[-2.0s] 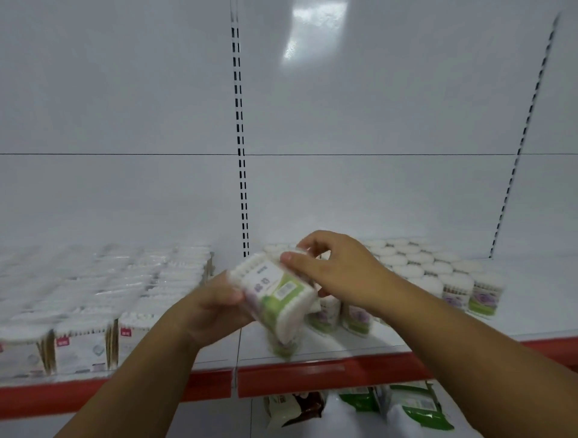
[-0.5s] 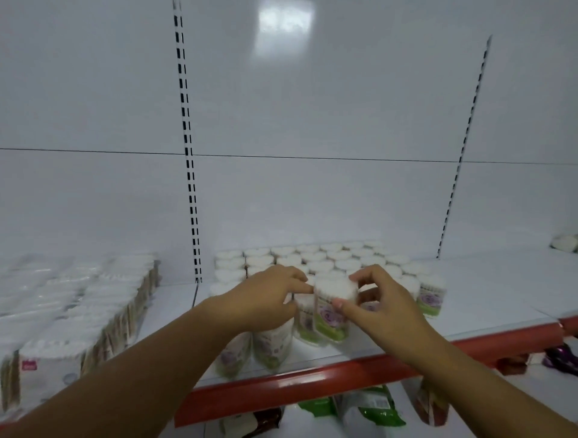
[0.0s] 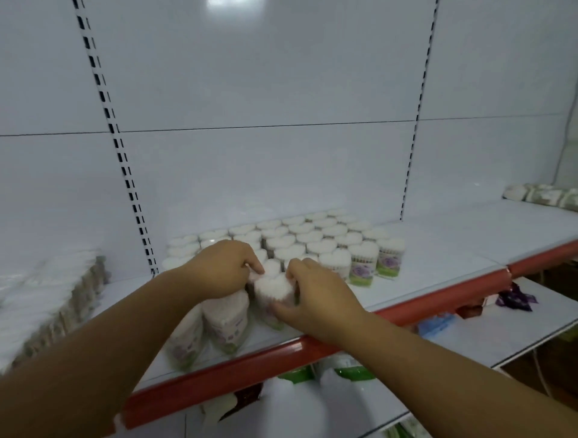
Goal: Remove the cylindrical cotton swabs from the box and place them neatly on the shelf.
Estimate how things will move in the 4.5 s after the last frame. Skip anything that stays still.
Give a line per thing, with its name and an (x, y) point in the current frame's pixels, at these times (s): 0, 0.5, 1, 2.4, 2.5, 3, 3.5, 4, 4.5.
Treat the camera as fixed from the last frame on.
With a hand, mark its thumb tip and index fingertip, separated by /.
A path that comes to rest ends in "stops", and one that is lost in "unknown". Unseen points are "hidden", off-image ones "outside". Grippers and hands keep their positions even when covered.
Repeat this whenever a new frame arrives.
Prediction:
heart-shaped cotton swab tub: (274, 297) (227, 315) stops
heart-shaped cotton swab tub: hidden hidden hidden outside outside outside (573, 169) (544, 241) (365, 244)
heart-shaped cotton swab tub: hidden hidden hidden outside outside (567, 192) (539, 187) (484, 245) (345, 242)
heart-shaped cotton swab tub: hidden hidden hidden hidden hidden outside outside (571, 213) (440, 249)
left hand: (239, 266)/(263, 273) (325, 217)/(325, 207) (544, 226)/(525, 208) outside outside outside outside/(552, 174) outside/(499, 238) (395, 255)/(343, 228)
right hand: (266, 301)/(287, 281) (406, 251)/(399, 233) outside/(573, 239) outside outside outside outside/(573, 168) (520, 215)/(481, 225) (395, 265)/(376, 239)

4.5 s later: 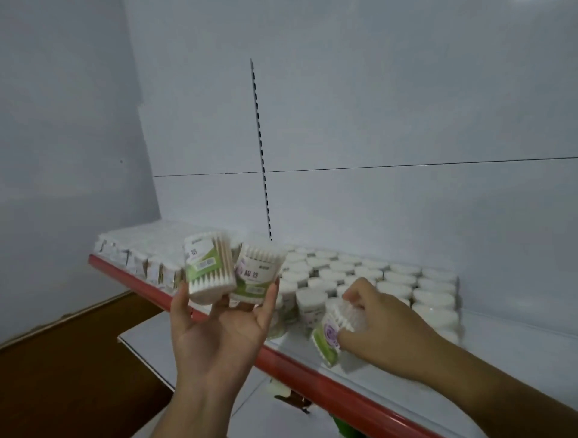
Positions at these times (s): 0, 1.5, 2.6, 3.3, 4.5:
heart-shaped cotton swab tub: (210, 266) (247, 260) (339, 278) (381, 353) hidden
heart-shaped cotton swab tub: (256, 273) (271, 281) (327, 341) stops
heart-shaped cotton swab tub: (337, 331) hidden (287, 324) stops
left hand: (193, 275)/(239, 258) (191, 264)/(246, 257) (316, 297)/(335, 277) (348, 307)/(369, 293) unknown
right hand: (334, 332)/(340, 298) (240, 252)/(266, 242) (298, 268)/(320, 239) (340, 351)/(374, 328) unknown

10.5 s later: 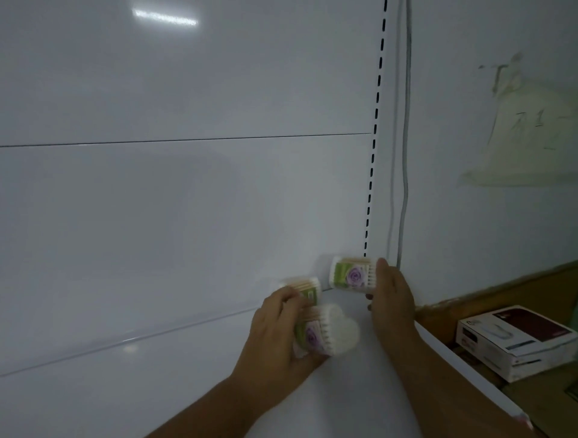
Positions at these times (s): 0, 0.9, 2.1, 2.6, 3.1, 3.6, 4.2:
heart-shaped cotton swab tub: (325, 331) outside hidden hidden hidden outside outside
heart-shaped cotton swab tub: (302, 292) (87, 310) hidden hidden outside outside outside
heart-shaped cotton swab tub: (354, 274) (292, 296) outside outside outside stops
left hand: (334, 350)/(316, 300) outside/(63, 285) unknown
right hand: (380, 259)/(365, 273) (290, 306)/(294, 290) outside unknown

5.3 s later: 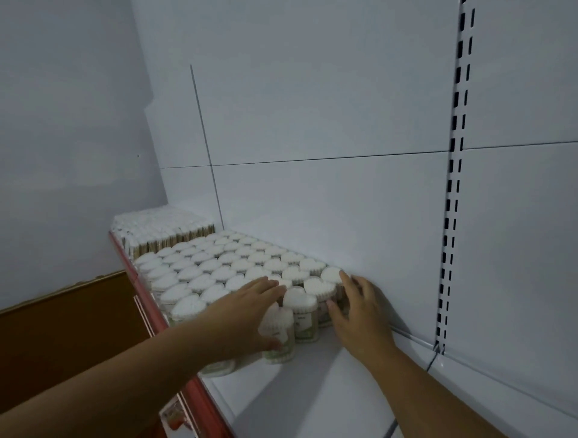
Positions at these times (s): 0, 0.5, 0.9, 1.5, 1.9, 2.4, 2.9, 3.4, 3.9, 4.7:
left hand: (283, 340)/(288, 277) (203, 337)/(246, 280) (234, 355)/(265, 293) (203, 366)/(250, 276) (196, 337)/(220, 286) (182, 345)/(215, 280) (170, 313)/(196, 275) (143, 292)/(167, 254) (170, 255)/(188, 245) (189, 261)/(215, 256)
right hand: (328, 299)/(340, 268) (337, 288)/(355, 275) (261, 336)/(281, 312) (260, 321)/(308, 286) (182, 343)/(212, 298) (159, 349)/(221, 291) (168, 334)/(191, 308) (145, 303)/(170, 274) (190, 248)/(200, 241) (231, 252)/(234, 251)

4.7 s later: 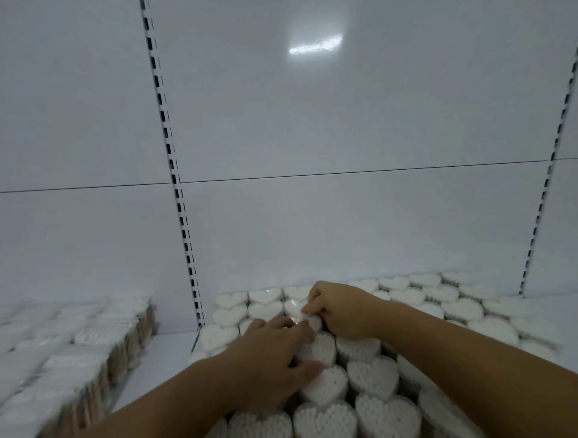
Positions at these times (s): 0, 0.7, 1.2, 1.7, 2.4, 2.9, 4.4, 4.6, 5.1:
left hand: (322, 363)/(317, 332) (286, 362)/(284, 342) (306, 343)/(302, 336) (277, 340)/(281, 311) (215, 330)/(205, 302) (226, 354)/(217, 322) (208, 335)/(218, 340) (212, 332)/(231, 351) (141, 342)/(164, 325)
right hand: (321, 313)/(304, 313) (328, 347)/(310, 340) (329, 357)/(325, 358) (325, 370)/(310, 341) (278, 360)/(268, 326) (268, 362)/(280, 342) (252, 384)/(255, 334) (255, 376)/(257, 334) (199, 368)/(202, 314)

